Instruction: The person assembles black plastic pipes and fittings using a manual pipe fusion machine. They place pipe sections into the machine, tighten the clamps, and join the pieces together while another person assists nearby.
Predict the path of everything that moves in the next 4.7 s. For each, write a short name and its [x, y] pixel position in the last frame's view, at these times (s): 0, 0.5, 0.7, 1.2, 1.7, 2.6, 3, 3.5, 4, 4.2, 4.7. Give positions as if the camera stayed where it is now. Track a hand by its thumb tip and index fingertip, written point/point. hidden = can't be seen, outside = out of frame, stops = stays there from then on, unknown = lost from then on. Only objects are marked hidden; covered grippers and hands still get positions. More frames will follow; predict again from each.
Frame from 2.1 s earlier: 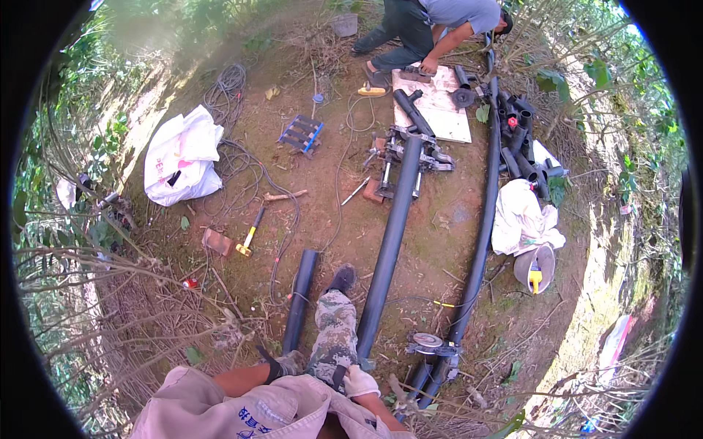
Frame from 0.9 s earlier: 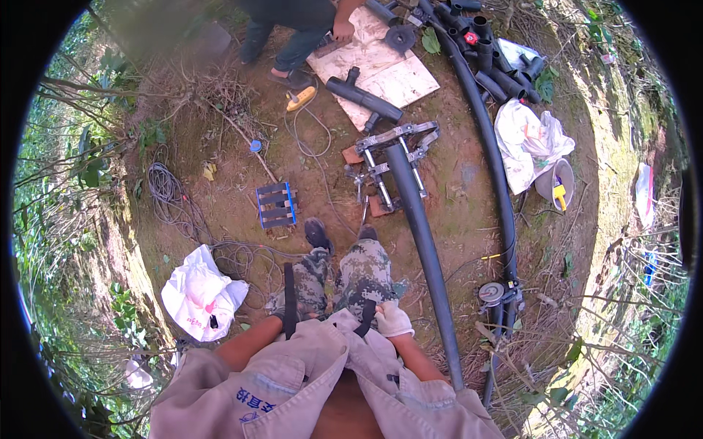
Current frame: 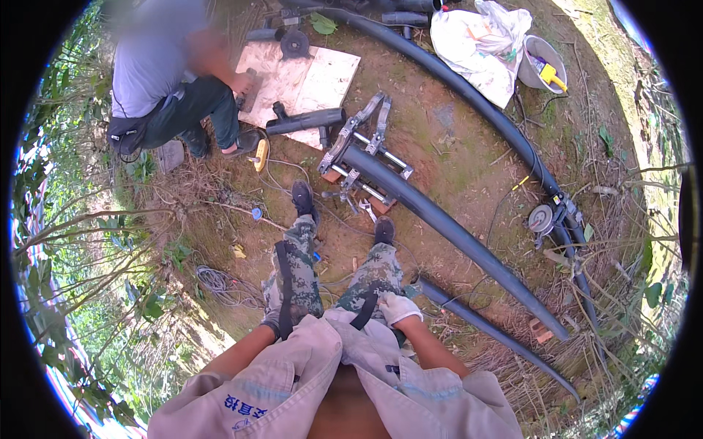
long straight black pipe: [461, 239] [461, 239] [461, 239] [421, 207] [418, 202] [426, 210] [422, 210] [421, 209] [433, 212] stops
left hand: [304, 324]/[304, 319] [254, 268]/[253, 269] [252, 215]/[251, 219] [346, 156]/[349, 137] [366, 152]/[364, 145] [390, 121]/[384, 109] [400, 114]/[393, 104] [421, 98]/[416, 81] [373, 164]/[367, 156] [358, 187]/[350, 180] [354, 183]/[351, 173]
right hand: [380, 303]/[385, 302] [326, 290]/[331, 293] [331, 264]/[338, 271] [376, 197]/[386, 168] [383, 190]/[386, 163] [384, 191]/[389, 165] [383, 190]/[388, 165] [383, 189]/[388, 165] [384, 189]/[395, 166] stops

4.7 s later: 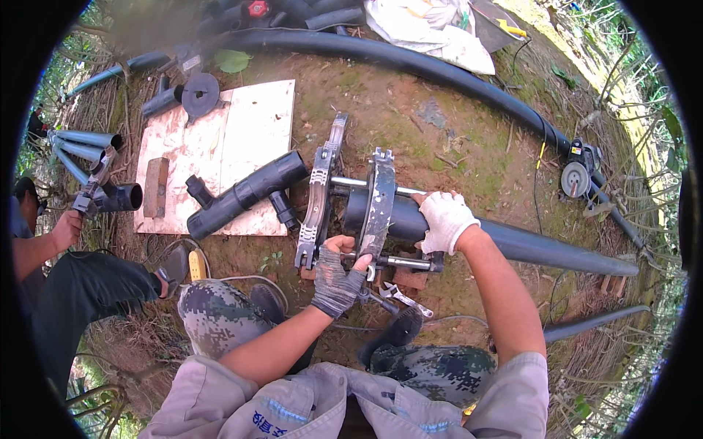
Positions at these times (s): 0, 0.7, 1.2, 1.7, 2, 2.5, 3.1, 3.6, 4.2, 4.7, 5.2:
long straight black pipe: [494, 237] [493, 234] [493, 236] [488, 237] [514, 237] [498, 237] [489, 239] [480, 237] stops
metal pipe fusion machine with hinged clamps: [376, 217] [378, 216] [386, 214] [375, 218] [369, 212] [361, 214] [365, 216] [382, 219] stops
left hand: [368, 261]/[352, 246] [375, 262]/[361, 229] [386, 268]/[366, 233] [381, 267]/[357, 233] [364, 248]/[358, 233] [341, 185]/[359, 190] [345, 190]/[365, 192] [370, 206]/[349, 209] [350, 219]/[340, 224] [370, 264]/[364, 258] [369, 257]/[367, 259]
right hand: [423, 245]/[419, 200] [420, 245]/[416, 188] [421, 246]/[413, 196] [416, 245]/[407, 196] [416, 246]/[413, 194] [537, 229]/[540, 255] [534, 239]/[529, 243] [543, 241]/[529, 241] [395, 301]/[411, 294] [354, 316]/[371, 301] [360, 312]/[370, 297]

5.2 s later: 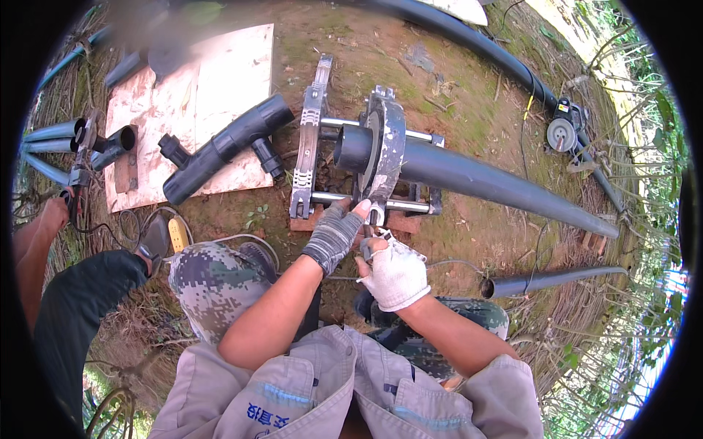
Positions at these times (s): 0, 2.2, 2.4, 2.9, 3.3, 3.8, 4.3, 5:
left hand: [367, 201]/[362, 204] [355, 201]/[357, 199] [355, 203]/[357, 200] [355, 207]/[355, 204] [348, 208]/[341, 193] [354, 103]/[341, 124] [357, 118]/[347, 124] [317, 111]/[333, 125]
right hand: [363, 261]/[373, 243] [375, 224]/[392, 212] [370, 225]/[386, 214] [373, 225]/[381, 215] [360, 226]/[371, 208] [514, 174]/[498, 189] [511, 170]/[502, 175] [517, 186]/[483, 185]

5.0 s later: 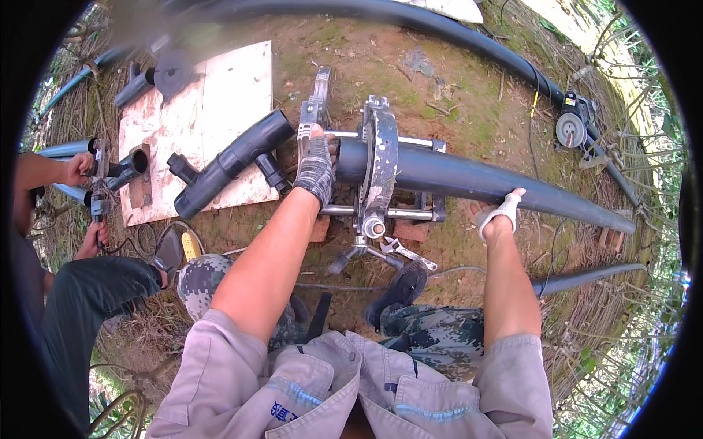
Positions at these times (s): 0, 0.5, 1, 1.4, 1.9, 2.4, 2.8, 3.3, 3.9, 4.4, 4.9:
black pipe fitting with two branches: [233, 162] [233, 162] [233, 162] [233, 162] [233, 162] [233, 162] [242, 168] [219, 152] [243, 171] [262, 156] [248, 121]
metal pipe fusion machine with hinged clamps: [379, 172] [378, 174] [379, 171] [384, 170] [387, 173] [370, 165] [343, 164] [360, 169] [375, 203] stops
left hand: [317, 125]/[335, 137] [351, 233]/[343, 222] [347, 255]/[337, 253] [348, 254]/[337, 248] [414, 253]/[421, 272] [354, 268]/[338, 257] [197, 178]/[172, 184] [164, 150]/[153, 158] [162, 109]/[150, 105] [98, 102]/[51, 126] [189, 134]/[231, 100]
right hand: [527, 188]/[493, 190] [390, 267]/[399, 252] [392, 271]/[396, 259] [426, 275]/[438, 263] [416, 299]/[411, 251] [393, 277]/[385, 232] [357, 284]/[348, 236] [364, 270]/[356, 232] [420, 199]/[401, 178] [484, 189]/[455, 169] [436, 153]/[400, 150]

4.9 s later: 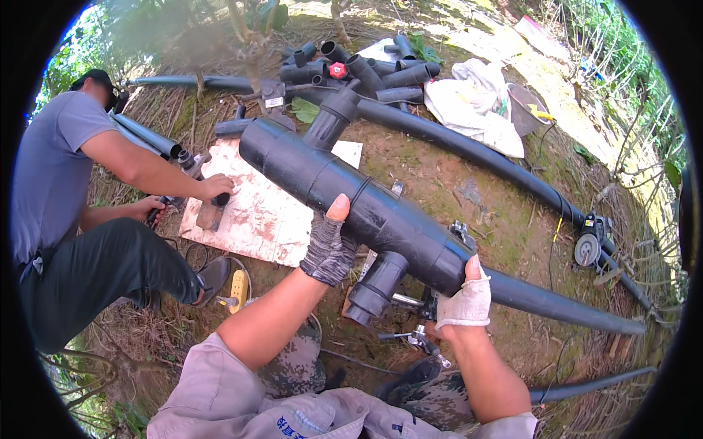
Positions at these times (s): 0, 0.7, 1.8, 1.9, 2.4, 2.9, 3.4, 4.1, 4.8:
black pipe fitting with two branches: [358, 204] [347, 196] [369, 212] [368, 211] [360, 199] [359, 202] [339, 206] [304, 220] [294, 236]
left hand: [338, 195]/[356, 185] [329, 188]/[352, 181] [330, 184]/[363, 190] [332, 184]/[365, 190] [341, 195]/[363, 183] [333, 189]/[362, 184] [313, 186]/[338, 183] [279, 191]/[297, 199] [271, 207]/[288, 214]
right hand: [479, 254]/[455, 251] [455, 265]/[443, 269] [443, 299]/[446, 266] [443, 297]/[444, 266] [454, 283]/[456, 262] [450, 280]/[452, 262] [432, 254]/[429, 246] [413, 184]/[419, 180] [407, 168]/[413, 171]

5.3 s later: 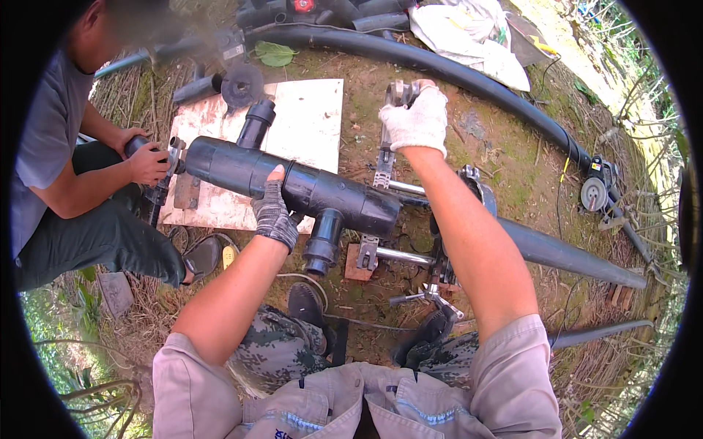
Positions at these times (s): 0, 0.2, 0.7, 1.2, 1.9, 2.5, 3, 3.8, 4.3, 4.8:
black pipe fitting with two branches: [293, 184] [287, 187] [303, 182] [299, 188] [311, 192] [294, 192] [302, 192] [311, 195] stops
metal pipe fusion machine with hinged clamps: [417, 225] [429, 228] [422, 221] [423, 226] [409, 221] [445, 218] [434, 219] [423, 214] [413, 215] [408, 216]
left hand: [279, 167]/[274, 177] [271, 168]/[270, 175] [287, 171]/[293, 177] [283, 176]/[294, 183] [285, 178]/[295, 184] [310, 179]/[308, 192] [312, 182]/[305, 194] [365, 272]/[357, 260] [362, 292]/[349, 280] [364, 277]/[356, 253]
right hand: [387, 109]/[416, 88] [389, 153]/[408, 137] [372, 243]/[381, 234] [351, 263]/[379, 250] [352, 248]/[380, 229] [369, 244]/[392, 234] [366, 245]/[383, 233] [361, 244]/[379, 238] [357, 244]/[374, 239] [359, 238]/[368, 239]

